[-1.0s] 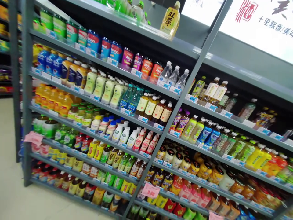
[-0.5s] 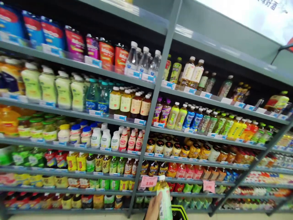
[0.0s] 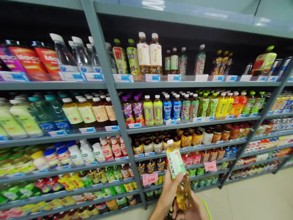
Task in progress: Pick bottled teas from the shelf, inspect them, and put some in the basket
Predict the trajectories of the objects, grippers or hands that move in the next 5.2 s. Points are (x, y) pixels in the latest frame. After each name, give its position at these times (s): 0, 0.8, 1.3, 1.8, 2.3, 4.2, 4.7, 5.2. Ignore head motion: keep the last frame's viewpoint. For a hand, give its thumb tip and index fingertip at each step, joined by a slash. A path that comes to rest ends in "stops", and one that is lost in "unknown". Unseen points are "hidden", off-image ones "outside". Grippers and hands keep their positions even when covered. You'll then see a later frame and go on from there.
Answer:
tea bottle with pale green label: (179, 175) (197, 159) (201, 154) (207, 152) (209, 151) (175, 219) hidden hidden
left hand: (181, 173)/(180, 164) (202, 151)/(199, 143) (210, 149)/(206, 146) (215, 153)/(203, 141) (208, 150)/(198, 140) (178, 218)/(175, 219) unknown
right hand: (193, 190)/(178, 201) (195, 177)/(199, 168) (205, 176)/(204, 168) (218, 169)/(205, 171) (222, 165)/(212, 178) unknown

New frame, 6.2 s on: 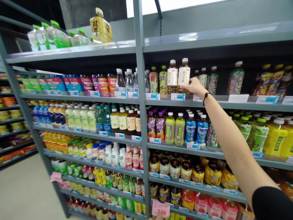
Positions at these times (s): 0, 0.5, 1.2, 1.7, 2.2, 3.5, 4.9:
tea bottle with white label: (184, 77) (254, 87) outside outside outside outside outside
right hand: (181, 87)/(184, 84) (236, 104)/(240, 94) outside outside outside outside outside

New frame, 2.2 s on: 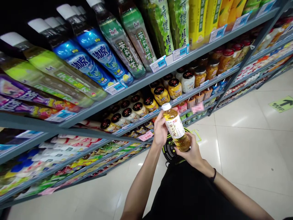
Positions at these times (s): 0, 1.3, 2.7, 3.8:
tea bottle with white label: (176, 128) (184, 126) (187, 131) (169, 150)
left hand: (166, 117)/(171, 108) (177, 114)/(176, 107) unknown
right hand: (175, 148)/(184, 134) (182, 147)/(188, 132) (200, 134)/(180, 156) (181, 159)/(178, 150)

